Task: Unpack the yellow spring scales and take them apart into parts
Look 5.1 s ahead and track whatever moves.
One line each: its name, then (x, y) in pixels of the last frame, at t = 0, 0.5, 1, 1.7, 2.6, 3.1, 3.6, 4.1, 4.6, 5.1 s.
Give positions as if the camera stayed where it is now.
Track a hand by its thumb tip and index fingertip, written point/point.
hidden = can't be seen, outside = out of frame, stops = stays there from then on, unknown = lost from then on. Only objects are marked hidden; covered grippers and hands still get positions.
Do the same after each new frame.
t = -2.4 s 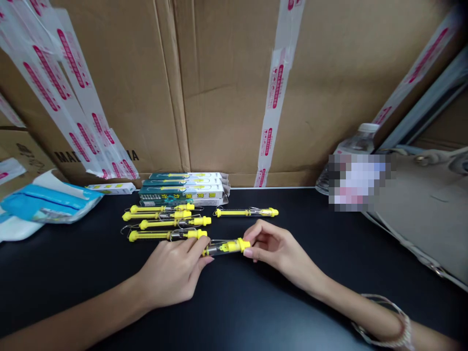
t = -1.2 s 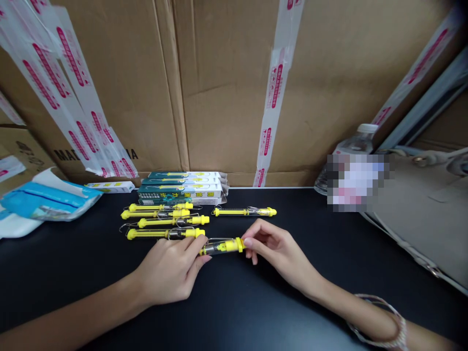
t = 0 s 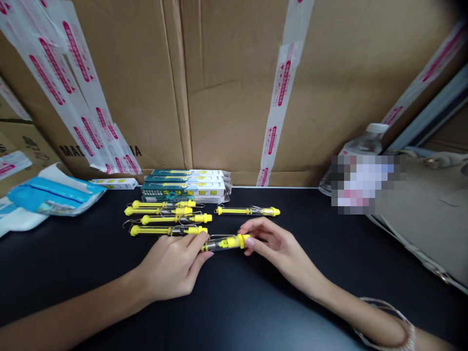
yellow spring scale: (207, 246) (206, 245) (206, 245) (209, 251) (210, 250) (212, 252) (212, 252) (207, 254) stops
small yellow nut: (247, 239) (256, 233) stops
metal wire handle loop: (222, 237) (222, 235) (221, 235) (224, 243) (221, 266) (229, 247) (229, 249) (232, 270) (225, 275) (231, 274)
yellow end cap: (236, 241) (236, 240) (235, 241) (241, 244) (233, 260) (239, 264) (241, 269) (242, 258) (236, 260) (234, 264)
left hand: (206, 249)/(207, 243) (205, 249)/(206, 243) (206, 249)/(206, 244) (220, 260)/(216, 237) (202, 247)/(218, 244) (204, 248)/(214, 250) (201, 248)/(217, 249) (205, 252)/(220, 248) (202, 244)/(211, 240) (214, 257)/(226, 245)
right hand: (245, 241)/(243, 235) (250, 233)/(250, 232) (254, 232)/(249, 221) (247, 250)/(235, 252) (236, 261)/(229, 257) (235, 248)/(237, 258) (234, 249)/(236, 257) (250, 228)/(235, 241) (230, 289)/(221, 259) (234, 261)/(228, 265)

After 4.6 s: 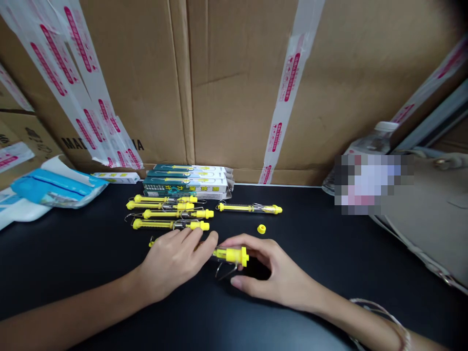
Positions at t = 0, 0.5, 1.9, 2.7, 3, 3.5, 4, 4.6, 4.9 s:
yellow spring scale: (205, 251) (208, 250) (193, 254) (197, 242) (190, 248) (197, 251) (203, 247) (197, 254) (197, 255)
metal wire handle loop: (226, 270) (232, 269) (236, 279) (235, 282) (235, 285) (240, 274) (242, 250) (240, 249) (245, 248)
yellow end cap: (238, 255) (236, 259) (226, 258) (227, 255) (225, 256) (231, 253) (236, 249) (232, 240) (233, 238)
left hand: (204, 239)/(213, 236) (215, 253)/(228, 241) (233, 273)/(237, 286) (231, 269)/(239, 295) (229, 268)/(237, 296) (231, 271)/(241, 280) (226, 259)/(225, 232) (215, 252)/(227, 231) (216, 251)/(226, 231)
right hand: (232, 284)/(222, 254) (235, 257)/(230, 260) (231, 253)/(218, 257) (233, 250)/(224, 255) (232, 252)/(220, 255) (236, 244)/(224, 247) (243, 238)/(240, 238) (229, 256)/(236, 260) (227, 250)/(245, 260)

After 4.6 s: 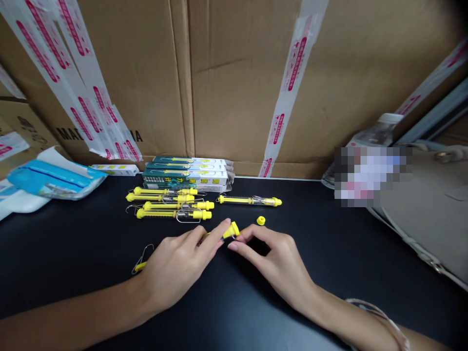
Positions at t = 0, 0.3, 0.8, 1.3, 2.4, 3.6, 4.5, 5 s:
yellow spring scale: (197, 244) (197, 245) (197, 250) (198, 251) (196, 253) stops
metal wire handle loop: (240, 239) (245, 238) (247, 241) (247, 239) (265, 208) (286, 238) (286, 238) hidden
yellow end cap: (232, 230) (233, 229) (236, 233) (237, 231) (234, 237) (235, 239) stops
yellow spring scale: (250, 201) (250, 201) (250, 201) (250, 201) (250, 201) (250, 201) (226, 187) (187, 189)
left hand: (215, 242)/(227, 222) (217, 241)/(226, 222) (211, 252)/(228, 226) (215, 252)/(228, 227) (216, 249)/(229, 228) (219, 251)/(230, 231) stops
right hand: (230, 245)/(236, 250) (227, 240)/(245, 249) (228, 240)/(257, 247) (229, 239)/(260, 253) (274, 208)/(271, 219) (283, 197)/(288, 212) (252, 196)/(250, 190) (209, 192)/(206, 188)

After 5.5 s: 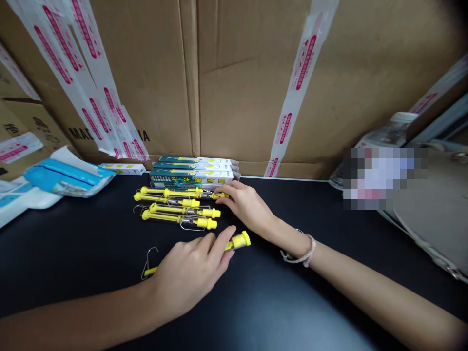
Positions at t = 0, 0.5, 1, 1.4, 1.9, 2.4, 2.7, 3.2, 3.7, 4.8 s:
yellow spring scale: (203, 253) (200, 250) (199, 251) (197, 241) (207, 236) (221, 227) (218, 233) (216, 230) (218, 230) (213, 227)
yellow end cap: (242, 240) (239, 236) (239, 237) (235, 237) (245, 232) (260, 225) (254, 229) (256, 225) (263, 227) (271, 215)
left hand: (229, 250)/(234, 230) (225, 246)/(228, 230) (221, 246)/(226, 232) (218, 242)/(223, 232) (217, 239)/(229, 222) (200, 240)/(208, 215) (213, 240)/(217, 218) (216, 241)/(216, 226) (211, 234)/(214, 228) (209, 229)/(210, 226)
right hand: (220, 198)/(214, 192) (227, 199)/(217, 193) (216, 202)/(203, 197) (255, 205)/(239, 202) (244, 240)/(241, 231) (256, 231)/(254, 222) (252, 237)/(249, 224) (258, 230)/(253, 215) (258, 229)/(256, 222) (271, 218)/(262, 205)

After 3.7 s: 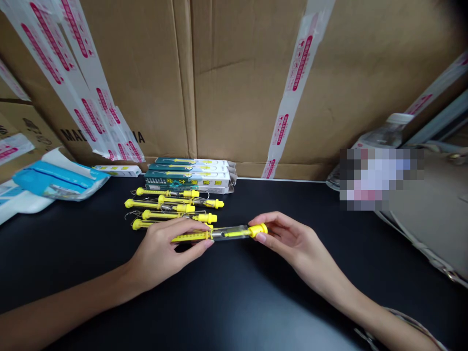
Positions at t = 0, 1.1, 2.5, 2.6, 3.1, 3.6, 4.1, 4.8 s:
metal wire handle loop: hidden hidden (292, 242) (292, 242) (289, 239) (297, 230) (296, 230) (290, 223)
yellow end cap: (259, 231) (267, 219) (244, 212) stops
right hand: (254, 234)/(252, 225) (268, 222)/(258, 209) (260, 201)/(249, 196) (267, 212)/(268, 206) (287, 240)/(284, 230) (298, 219)/(295, 223) (296, 219)/(296, 224) (270, 220)/(259, 214)

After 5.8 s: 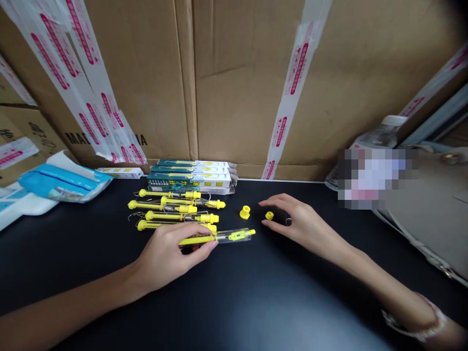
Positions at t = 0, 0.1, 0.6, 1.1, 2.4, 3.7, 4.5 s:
right hand: (265, 218)/(259, 206) (263, 222)/(255, 206) (248, 245)/(238, 233) (251, 238)/(239, 232) (261, 227)/(253, 225) (257, 226)/(252, 219) (273, 218)/(263, 217)

